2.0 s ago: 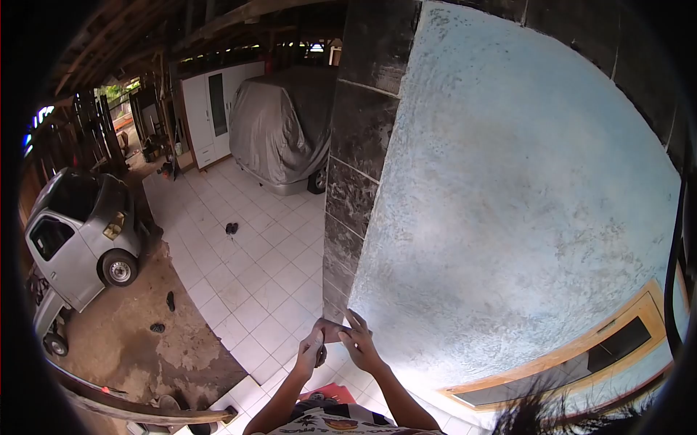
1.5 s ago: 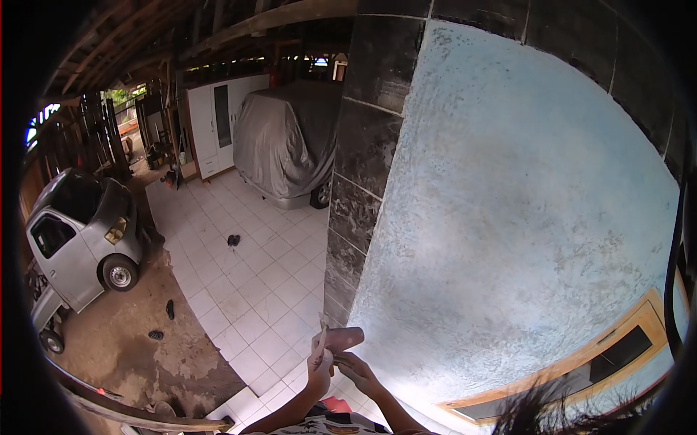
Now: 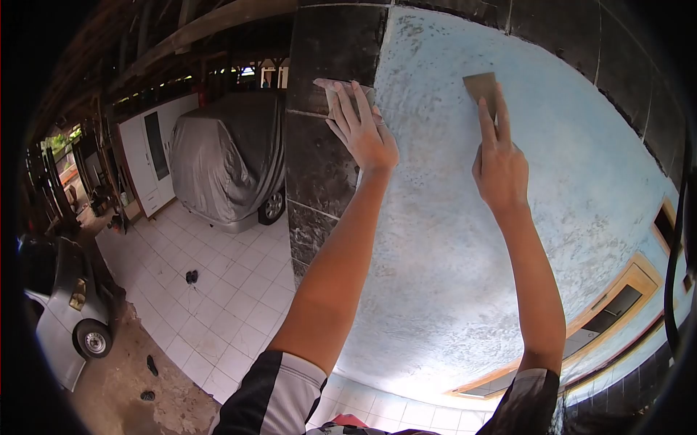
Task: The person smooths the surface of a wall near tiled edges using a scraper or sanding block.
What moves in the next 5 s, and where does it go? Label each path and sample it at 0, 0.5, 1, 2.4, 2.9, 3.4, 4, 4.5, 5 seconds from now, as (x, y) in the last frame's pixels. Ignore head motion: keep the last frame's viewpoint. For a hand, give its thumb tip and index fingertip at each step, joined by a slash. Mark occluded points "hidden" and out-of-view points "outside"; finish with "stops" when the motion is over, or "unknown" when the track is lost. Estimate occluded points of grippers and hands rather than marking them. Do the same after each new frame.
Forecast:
metal scraper with orange handle: (484, 96) (457, 65) (435, 70) (399, 43) (398, 39) (400, 39) (406, 41) (401, 47) (398, 54)
right hand: (493, 147)/(488, 101) (458, 107)/(457, 62) (416, 103)/(434, 67) (388, 83)/(395, 51) (389, 74)/(395, 36) (396, 74)/(399, 39) (403, 77)/(403, 38) (396, 76)/(397, 41) (394, 90)/(400, 54)

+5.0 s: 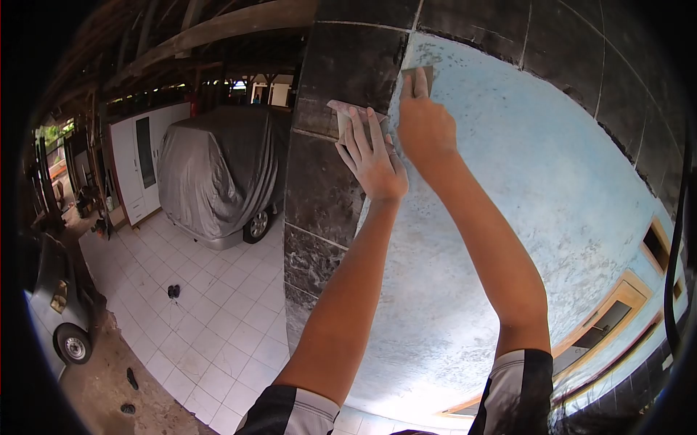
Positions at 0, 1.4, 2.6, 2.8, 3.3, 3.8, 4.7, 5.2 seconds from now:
metal scraper with orange handle: (417, 83) (424, 50) (421, 43) (424, 77) (441, 331) (428, 404) (334, 401) (363, 408)
piece of reddish sandpaper: (354, 116) hidden (353, 117) (354, 116) (360, 117) (337, 398) (348, 422) (371, 429)
right hand: (411, 119)/(418, 82) (418, 73)/(421, 53) (423, 75)/(417, 58) (437, 114)/(411, 72) (439, 337)/(442, 323) (430, 408)/(427, 401) (355, 421)/(361, 399) (372, 434)/(369, 413)

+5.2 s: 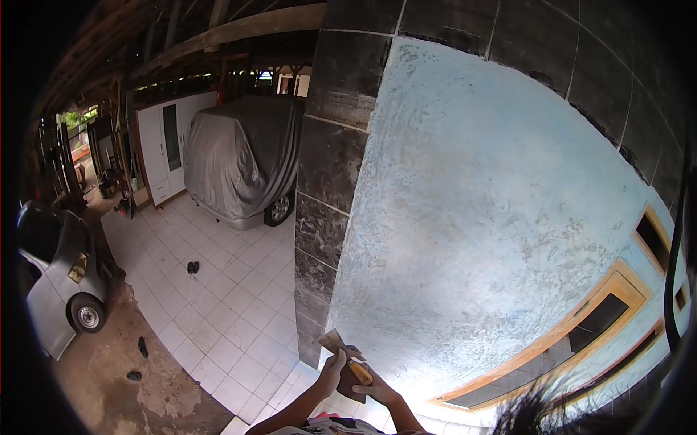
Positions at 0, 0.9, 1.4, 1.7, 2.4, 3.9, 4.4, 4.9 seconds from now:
metal scraper with orange handle: (344, 355) (295, 345) (335, 207) (390, 103) (394, 88) (399, 78) (392, 73) (390, 65)
piece of reddish sandpaper: (351, 381) (649, 240) (635, 224) (634, 225) (603, 122) (585, 129) stops
left hand: (341, 350)/(360, 357) (310, 350)/(303, 345) (322, 231)/(335, 203) (370, 132)/(390, 98) (385, 117)/(396, 84) (382, 97)/(397, 70) (380, 94)/(388, 69) (382, 73)/(386, 47)
right hand: (350, 385)/(352, 366) (652, 224)/(649, 228) (635, 207)/(638, 201) (635, 209)/(637, 200) (595, 105)/(598, 96) (576, 110)/(581, 99) stops

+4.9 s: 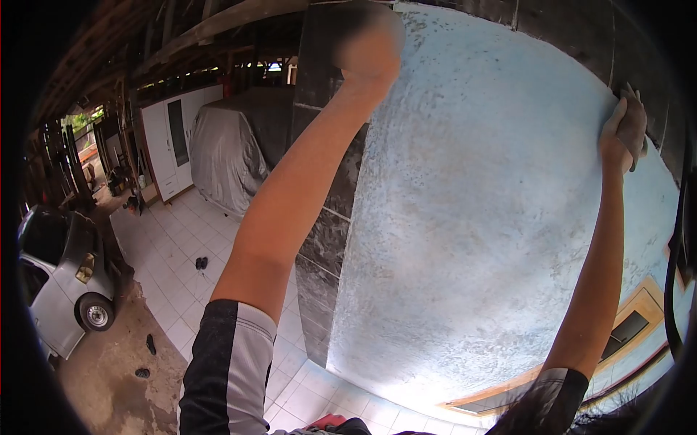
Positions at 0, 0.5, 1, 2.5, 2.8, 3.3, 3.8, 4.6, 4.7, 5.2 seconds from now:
metal scraper with orange handle: (391, 36) (388, 26) (385, 16) (375, 51) (375, 47) (380, 48) (379, 38) (379, 29) (379, 19) (377, 32)
left hand: (382, 47)/(385, 15) (379, 22)/(373, 11) (375, 33)/(378, 7) (373, 79)/(376, 45) (375, 71)/(374, 43) (380, 69)/(377, 41) (382, 62)/(379, 35) (379, 55)/(378, 28) (377, 43)/(377, 14) (373, 59)/(377, 24)

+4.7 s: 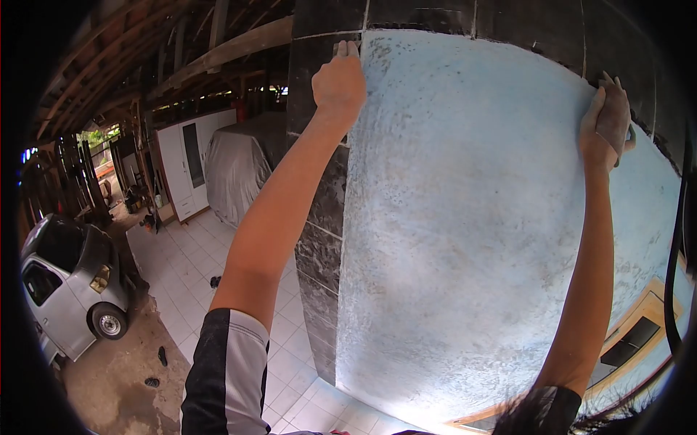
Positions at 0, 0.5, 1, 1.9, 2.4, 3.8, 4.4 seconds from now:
metal scraper with orange handle: (347, 50) (346, 63) (346, 51) (310, 398) (340, 365) (370, 53) (371, 49)
piece of reddish sandpaper: (614, 117) (614, 115) (614, 117) (321, 409) (334, 380) (332, 142) (331, 142)
left hand: (347, 73)/(346, 45) (345, 89)/(346, 55) (346, 78)/(345, 46) (310, 390)/(327, 402) (327, 379)/(342, 371) (350, 151)/(334, 123) (349, 151)/(333, 123)
right hand: (603, 90)/(605, 79) (600, 88)/(604, 73) (600, 91)/(605, 79) (316, 420)/(318, 392) (351, 407)/(346, 381) (378, 80)/(373, 50) (371, 69)/(366, 47)

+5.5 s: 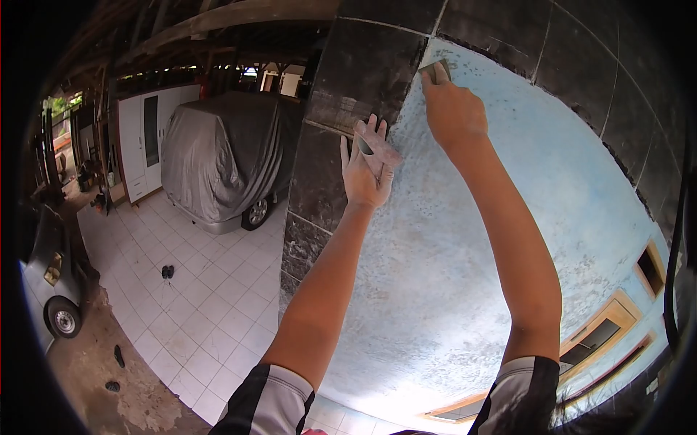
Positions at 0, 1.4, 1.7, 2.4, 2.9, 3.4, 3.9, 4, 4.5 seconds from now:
metal scraper with orange handle: (436, 75) (436, 100) (433, 103) (431, 87) (431, 89) (434, 98) (481, 96) (498, 98) (542, 157)
right hand: (442, 99)/(432, 75) (445, 133)/(434, 100) (437, 132)/(428, 101) (436, 120)/(428, 84) (432, 124)/(431, 90) (433, 125)/(430, 89) (483, 126)/(477, 89) (500, 128)/(495, 91) (543, 188)/(548, 152)

